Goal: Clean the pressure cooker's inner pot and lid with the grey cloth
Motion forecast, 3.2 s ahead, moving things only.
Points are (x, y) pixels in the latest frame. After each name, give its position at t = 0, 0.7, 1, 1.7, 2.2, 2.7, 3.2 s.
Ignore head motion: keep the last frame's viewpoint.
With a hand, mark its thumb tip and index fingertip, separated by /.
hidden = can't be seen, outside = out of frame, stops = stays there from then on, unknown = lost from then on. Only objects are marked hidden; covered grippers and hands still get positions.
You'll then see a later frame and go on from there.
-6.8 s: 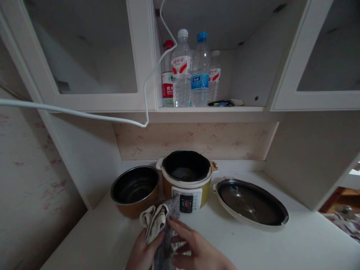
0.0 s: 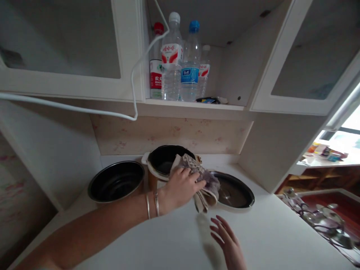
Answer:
grey patterned cloth: (198, 180) (198, 240) (187, 242) (193, 235) stops
inner pot with black interior: (118, 184) (118, 184) (118, 184) (118, 187) (115, 188) (103, 164) (163, 139)
left hand: (196, 185)/(204, 183) (191, 263)/(200, 251) (146, 244)/(148, 224) (97, 203)/(97, 198) (97, 204)/(97, 196) (76, 193)/(67, 180) (145, 149)/(146, 141)

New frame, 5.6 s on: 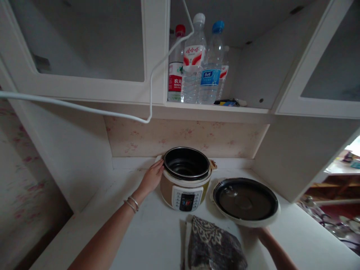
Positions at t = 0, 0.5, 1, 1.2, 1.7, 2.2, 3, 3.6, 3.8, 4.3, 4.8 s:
grey patterned cloth: (214, 245) (214, 245) (214, 245) (214, 245) (214, 245) (214, 245) (214, 245) (214, 245) (214, 245) (216, 245) (240, 243)
white-rimmed pressure cooker lid: hidden (256, 203) (228, 176) (205, 164) (184, 163) (183, 164) (183, 164) (184, 163) (183, 163) (182, 155) (182, 155)

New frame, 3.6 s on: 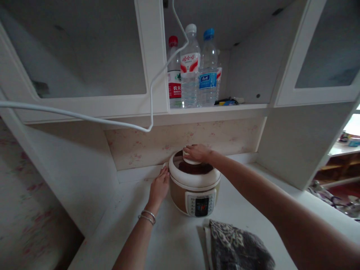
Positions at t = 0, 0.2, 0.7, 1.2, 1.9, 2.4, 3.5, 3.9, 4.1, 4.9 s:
grey patterned cloth: (237, 248) (237, 248) (239, 247) (262, 241) (202, 149) (201, 149) (191, 170) (190, 169) (191, 171) (192, 153)
left hand: (168, 173)/(170, 168) (168, 173)/(170, 168) (169, 173)/(169, 168) (169, 174)/(169, 168) (168, 174)/(169, 168) (168, 173)/(169, 168) (168, 177)/(170, 167) (200, 175)/(196, 160) (202, 180)/(193, 161) (191, 150)/(189, 146)
right hand: (184, 157)/(185, 153) (184, 156)/(182, 148) outside/(219, 249) (258, 259)/(249, 231) (197, 144)/(196, 143) (196, 144)/(195, 146) (176, 186)/(172, 172) (204, 162)/(201, 160) (235, 183)/(232, 180) (254, 222)/(251, 214)

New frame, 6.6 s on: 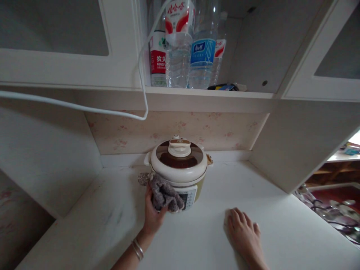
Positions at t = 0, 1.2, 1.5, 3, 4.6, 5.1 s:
grey patterned cloth: (162, 192) (175, 209) (184, 194) (196, 173) (166, 173) (157, 139)
left hand: (166, 201)/(153, 186) (174, 220)/(191, 219) (192, 212)/(203, 206) (206, 192)/(214, 179) (168, 182)/(159, 170) (158, 134)/(158, 136)

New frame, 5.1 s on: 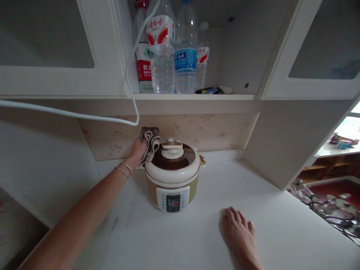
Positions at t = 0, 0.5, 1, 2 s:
grey patterned cloth: (150, 143) hidden hidden (169, 142)

